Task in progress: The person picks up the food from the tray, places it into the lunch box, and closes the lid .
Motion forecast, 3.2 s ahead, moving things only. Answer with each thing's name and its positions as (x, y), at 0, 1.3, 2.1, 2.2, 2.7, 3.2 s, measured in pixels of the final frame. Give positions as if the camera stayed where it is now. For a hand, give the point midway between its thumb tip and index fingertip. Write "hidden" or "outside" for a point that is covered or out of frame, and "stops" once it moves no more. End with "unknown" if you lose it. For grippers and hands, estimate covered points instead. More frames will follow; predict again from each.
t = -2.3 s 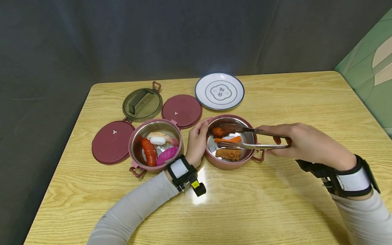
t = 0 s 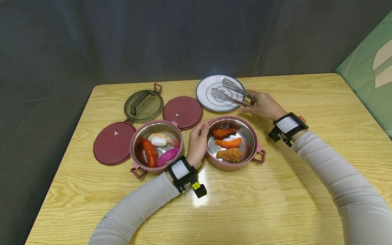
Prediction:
right hand: (244, 101) (246, 104) (248, 105) (248, 104) (249, 99) (241, 80)

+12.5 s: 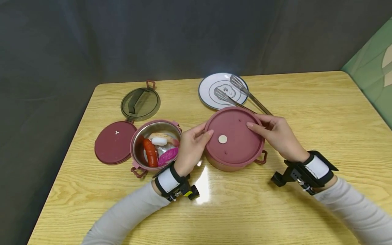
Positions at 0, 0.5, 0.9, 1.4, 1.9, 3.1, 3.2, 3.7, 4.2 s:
right hand: (252, 121) (251, 119) (248, 123) (247, 123) (245, 122) (249, 117) (249, 118) (249, 118) (244, 116)

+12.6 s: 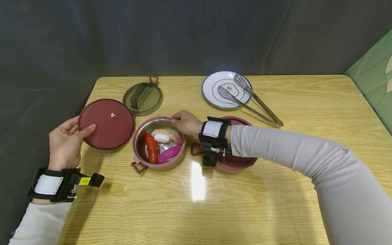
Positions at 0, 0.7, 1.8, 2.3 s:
round maroon lid: (107, 124) (124, 115) (147, 127) (157, 123)
left hand: (97, 119) (120, 125) (155, 147) (145, 135)
right hand: (175, 120) (181, 124) (172, 110) (178, 106)

